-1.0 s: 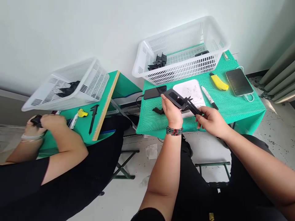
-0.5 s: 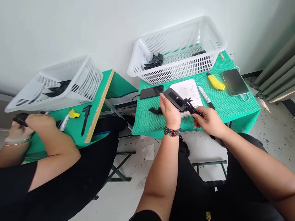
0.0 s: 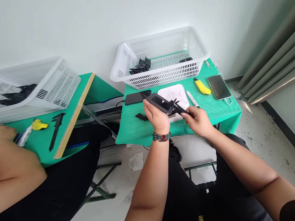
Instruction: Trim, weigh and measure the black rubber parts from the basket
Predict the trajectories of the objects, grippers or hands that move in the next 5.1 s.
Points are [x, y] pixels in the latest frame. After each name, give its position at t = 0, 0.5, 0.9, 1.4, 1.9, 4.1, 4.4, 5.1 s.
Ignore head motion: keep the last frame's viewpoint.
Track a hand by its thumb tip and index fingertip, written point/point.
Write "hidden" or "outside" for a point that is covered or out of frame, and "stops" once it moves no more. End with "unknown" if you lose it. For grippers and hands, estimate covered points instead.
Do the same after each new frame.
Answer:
black rectangular rubber part with opening: [160, 103] [161, 100] [163, 100] [166, 104] [239, 152] hidden [222, 141] [220, 138]
black caliper: [182, 110] [197, 99] stops
left hand: [140, 99]/[152, 96] [142, 96]/[154, 97] [145, 95]/[157, 97] [148, 98]/[161, 101] [231, 129]/[237, 143] unknown
right hand: [182, 113]/[188, 118] [196, 89]/[195, 87] [221, 94]/[218, 88] [228, 97]/[225, 89] [225, 99]/[223, 94] [215, 97]/[222, 87] [216, 97]/[222, 87] [218, 95]/[226, 87]

